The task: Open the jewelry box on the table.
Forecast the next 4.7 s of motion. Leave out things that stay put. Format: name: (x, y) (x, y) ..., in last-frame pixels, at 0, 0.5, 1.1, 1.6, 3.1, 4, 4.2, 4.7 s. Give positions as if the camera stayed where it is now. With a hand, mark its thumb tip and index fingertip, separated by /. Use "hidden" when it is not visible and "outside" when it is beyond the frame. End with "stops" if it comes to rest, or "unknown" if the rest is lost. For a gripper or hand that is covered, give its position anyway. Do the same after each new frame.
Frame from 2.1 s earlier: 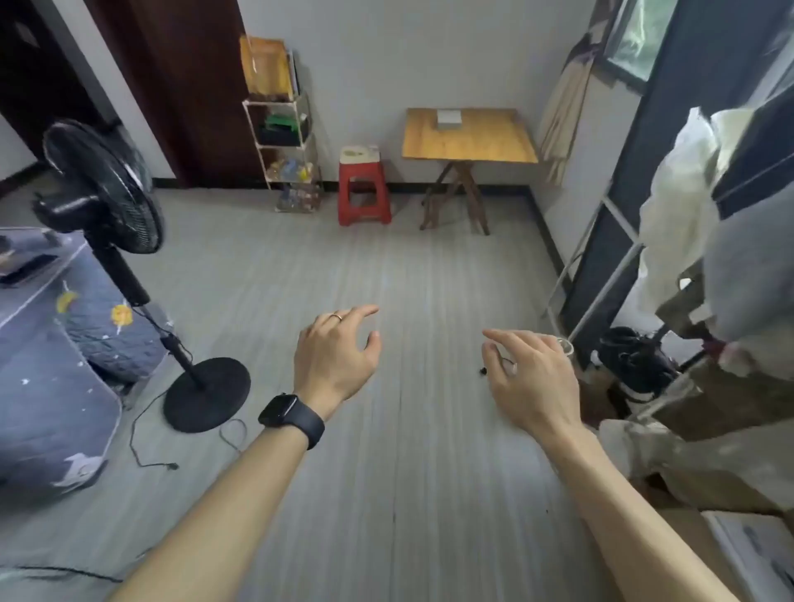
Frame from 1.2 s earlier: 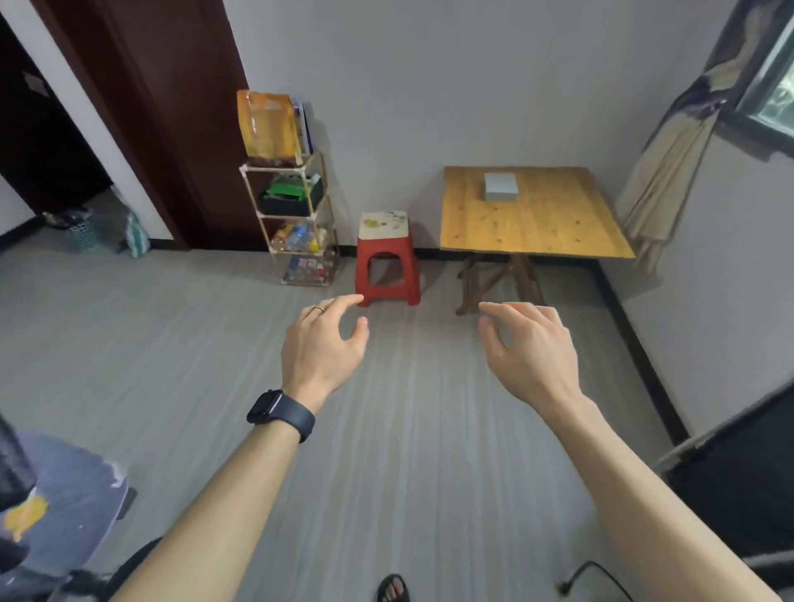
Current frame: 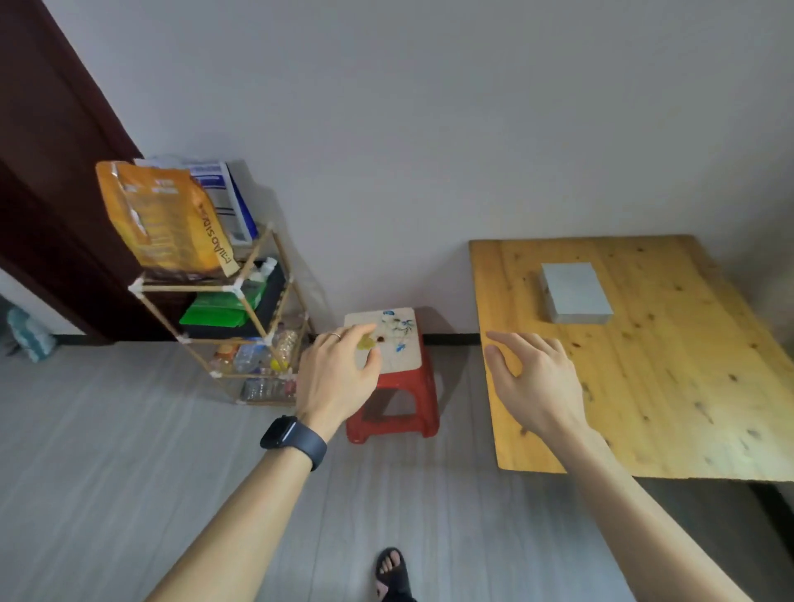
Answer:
left hand: (373, 347)/(373, 329) (432, 238)/(437, 226) (500, 187)/(506, 182) (577, 217)/(588, 218) (535, 274)/(549, 266) (536, 274)/(550, 267) (537, 275)/(551, 264) (537, 275)/(551, 254)
right hand: (494, 346)/(488, 332) (504, 248)/(506, 246) (552, 206)/(553, 209) (593, 228)/(599, 235) (531, 303)/(561, 309) (542, 289)/(559, 299) (541, 292)/(559, 296) (545, 293)/(571, 303)

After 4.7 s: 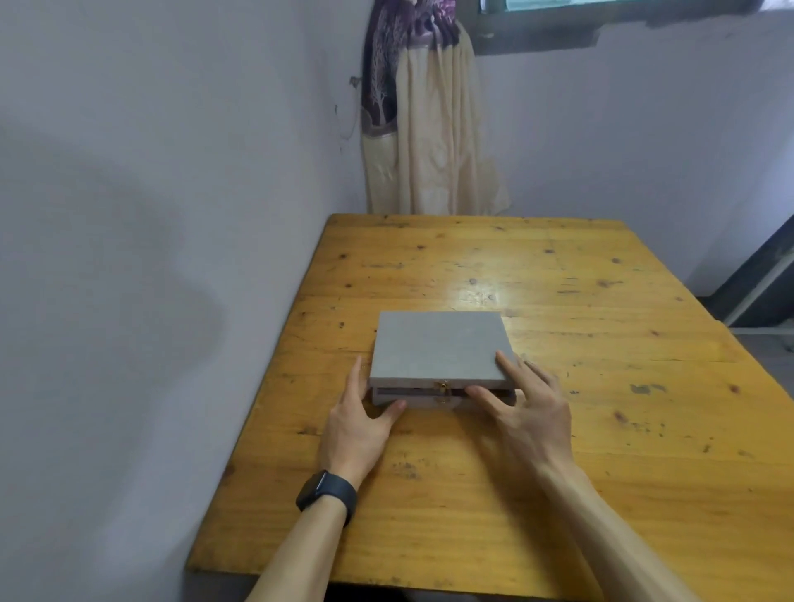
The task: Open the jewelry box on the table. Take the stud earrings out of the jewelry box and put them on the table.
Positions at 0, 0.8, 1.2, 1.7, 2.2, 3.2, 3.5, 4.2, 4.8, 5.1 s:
grey jewelry box: (443, 351) (442, 321) stops
left hand: (406, 396)/(355, 351) (376, 343)/(376, 324) (374, 346)/(376, 329) (376, 344)/(377, 325) (381, 291)/(364, 281) (389, 252)/(382, 256) (389, 255)/(383, 257) (378, 346)/(378, 329) (380, 370)/(383, 371) (380, 372)/(383, 369)
right hand: (473, 390)/(501, 353) (501, 276)/(489, 275) (496, 283)/(484, 280) (495, 292)/(485, 307) (492, 305)/(486, 298) (491, 290)/(489, 293) (490, 291)/(487, 289) (462, 345)/(473, 323) (394, 375)/(391, 371) (381, 378)/(380, 374)

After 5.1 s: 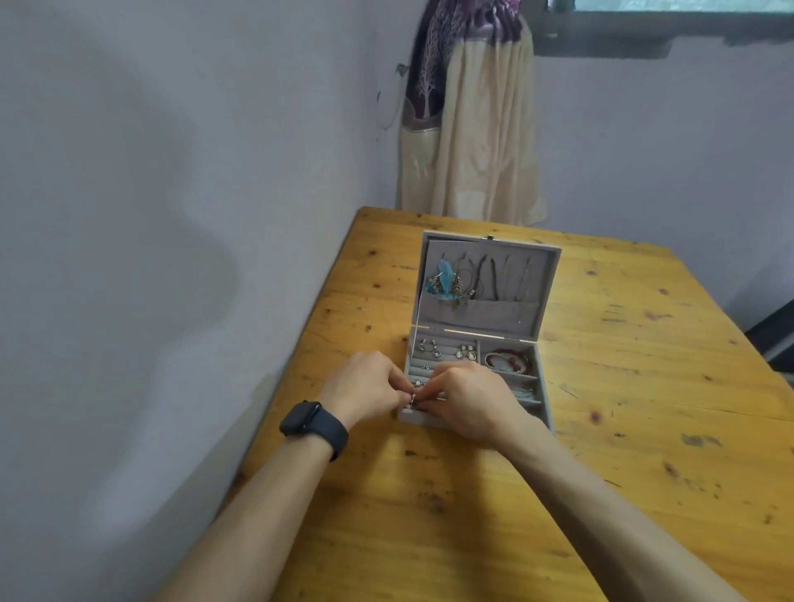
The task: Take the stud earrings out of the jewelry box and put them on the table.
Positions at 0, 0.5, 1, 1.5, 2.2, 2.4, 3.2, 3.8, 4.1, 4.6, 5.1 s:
small silver stud earring: (409, 402) (418, 398) (427, 394) (437, 390) (449, 495) stops
small silver stud earring: (414, 402) (449, 396) (493, 446) (488, 461) (457, 498) stops
small dark-headed stud earring: (452, 408) (452, 408) (452, 408) (452, 408) (452, 408) (452, 408) (452, 408) (452, 408) (449, 406) (492, 401) (502, 400)
left hand: (412, 391)/(414, 387) (425, 389)/(407, 385) (412, 376)/(411, 367) (435, 383)/(429, 394) (450, 493)/(444, 493) (449, 494)/(444, 493) (435, 415)/(434, 406) (434, 403)/(436, 398) (427, 396)/(435, 398) (451, 401)/(452, 397) (414, 403)/(433, 405)
right hand: (413, 398)/(411, 393) (448, 394)/(451, 396) (496, 449)/(497, 449) (492, 467)/(493, 470) (461, 498)/(464, 496) (461, 499)/(464, 496) (480, 452)/(481, 440) (456, 416)/(446, 403) (450, 402)/(451, 406) (493, 398)/(492, 407) (501, 400)/(499, 408)

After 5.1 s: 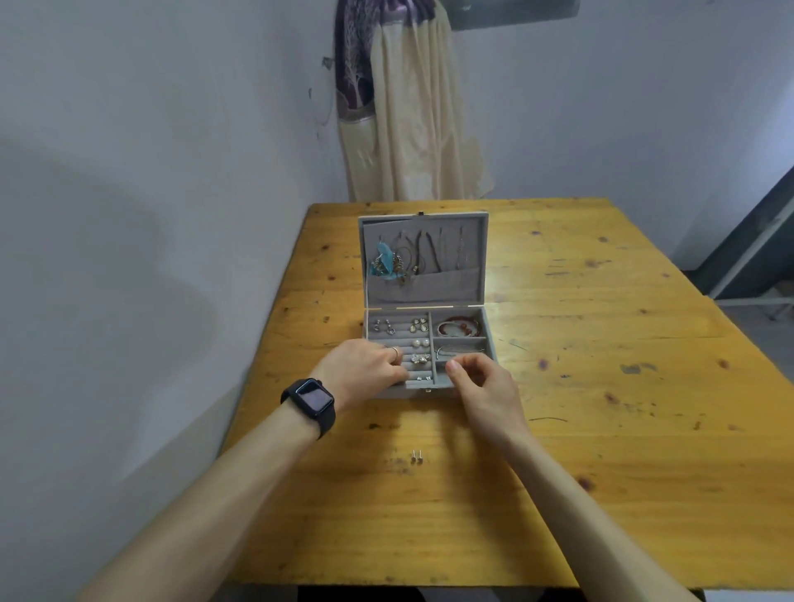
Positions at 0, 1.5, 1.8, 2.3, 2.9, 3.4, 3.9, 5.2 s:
small dark-headed stud earring: (450, 362) (468, 456) (466, 456) stops
long-post stud earring: (428, 379) (428, 379) (428, 379) (428, 379) (428, 379) (428, 379) (421, 376) (504, 423)
left hand: (373, 381)/(391, 379) (450, 454)/(449, 440) (457, 447)/(452, 438) (463, 450)/(457, 444) (458, 457)/(455, 448) (406, 376)/(408, 368) (397, 359)/(404, 357) (413, 367)/(404, 375)
right hand: (449, 362)/(448, 370) (471, 471)/(470, 454) (469, 465)/(468, 456) (469, 464)/(468, 457) (467, 468)/(465, 458) (464, 408)/(461, 398) (430, 385)/(421, 377) (503, 425)/(504, 428)

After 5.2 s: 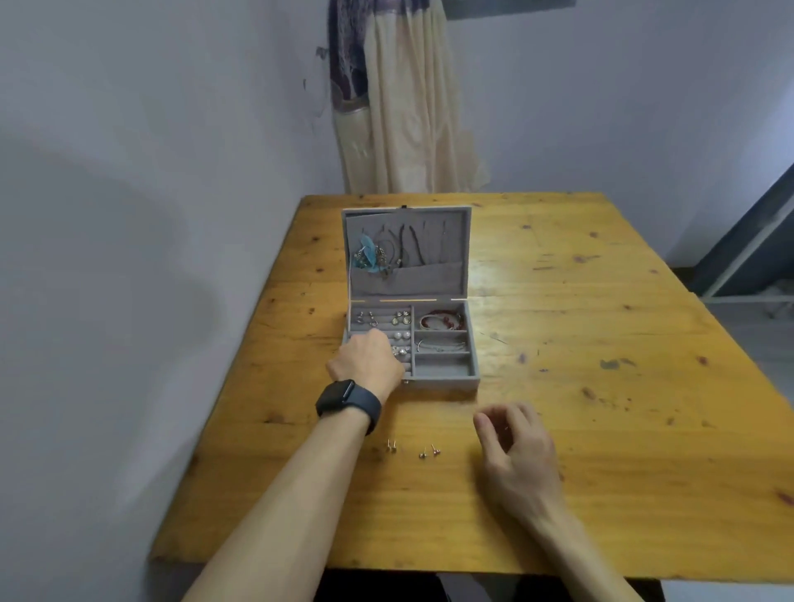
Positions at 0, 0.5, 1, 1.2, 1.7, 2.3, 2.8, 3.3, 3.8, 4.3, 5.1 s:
long-post stud earring: hidden (398, 355) (447, 410) (474, 444) (479, 453) stops
long-post stud earring: (478, 417) (480, 418) (488, 441) (488, 456) (492, 454) (492, 456) (488, 454) stops
flower stud earring: (396, 352) (396, 352) (396, 352) (396, 352) (396, 352) (396, 352) (396, 352) (396, 352) (396, 352) (392, 349) (322, 437)
flower stud earring: (403, 353) (403, 353) (403, 353) (403, 353) (403, 353) (403, 353) (403, 353) (403, 353) (403, 353) (401, 350) (351, 440)
left hand: (393, 360)/(383, 368) (392, 351)/(386, 363) (448, 409)/(444, 406) (478, 446)/(475, 439) (483, 457)/(480, 445) (483, 449)/(477, 444) (486, 449)/(478, 441) (447, 418)/(445, 406) (400, 346)/(395, 330) (393, 344)/(391, 331) (325, 448)/(325, 427)
right hand: (477, 419)/(477, 422) (481, 418)/(482, 421) (490, 443)/(492, 442) (490, 458)/(495, 456) (496, 462)/(495, 453) (496, 464)/(497, 457) (492, 461)/(491, 449) (493, 436)/(486, 422) (402, 355)/(408, 334) (395, 351)/(400, 344) (345, 450)/(357, 442)

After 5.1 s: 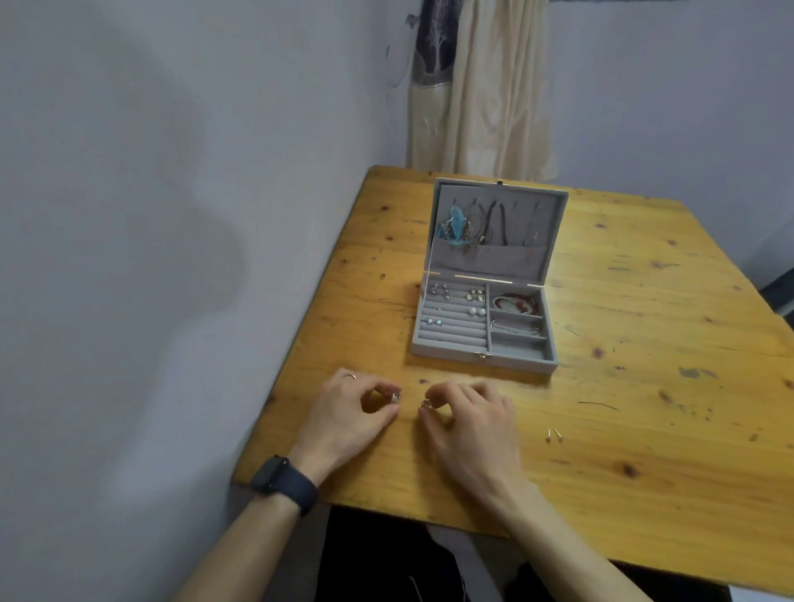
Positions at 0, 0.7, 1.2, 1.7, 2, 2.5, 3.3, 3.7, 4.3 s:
flower stud earring: (396, 397) (409, 398) (421, 404) stops
round crystal stud earring: (431, 320) (431, 320) (431, 320) (431, 320) (431, 320) (432, 323) (415, 434) stops
round crystal stud earring: (439, 321) (439, 321) (439, 321) (439, 321) (439, 321) (438, 325) (427, 440) stops
left hand: (400, 407)/(402, 387) (412, 397)/(412, 389) (416, 403)/(420, 390) (425, 321)/(429, 309) (433, 314)/(438, 303) (436, 319)/(432, 317) (417, 435)/(417, 424) (420, 435)/(416, 425) (412, 433)/(415, 417)
right hand: (421, 412)/(432, 406) (421, 414)/(430, 409) (421, 405)/(428, 394) (455, 330)/(455, 318) (442, 316)/(439, 306) (434, 324)/(439, 324) (426, 445)/(434, 439) (427, 443)/(432, 437) (436, 450)/(439, 436)

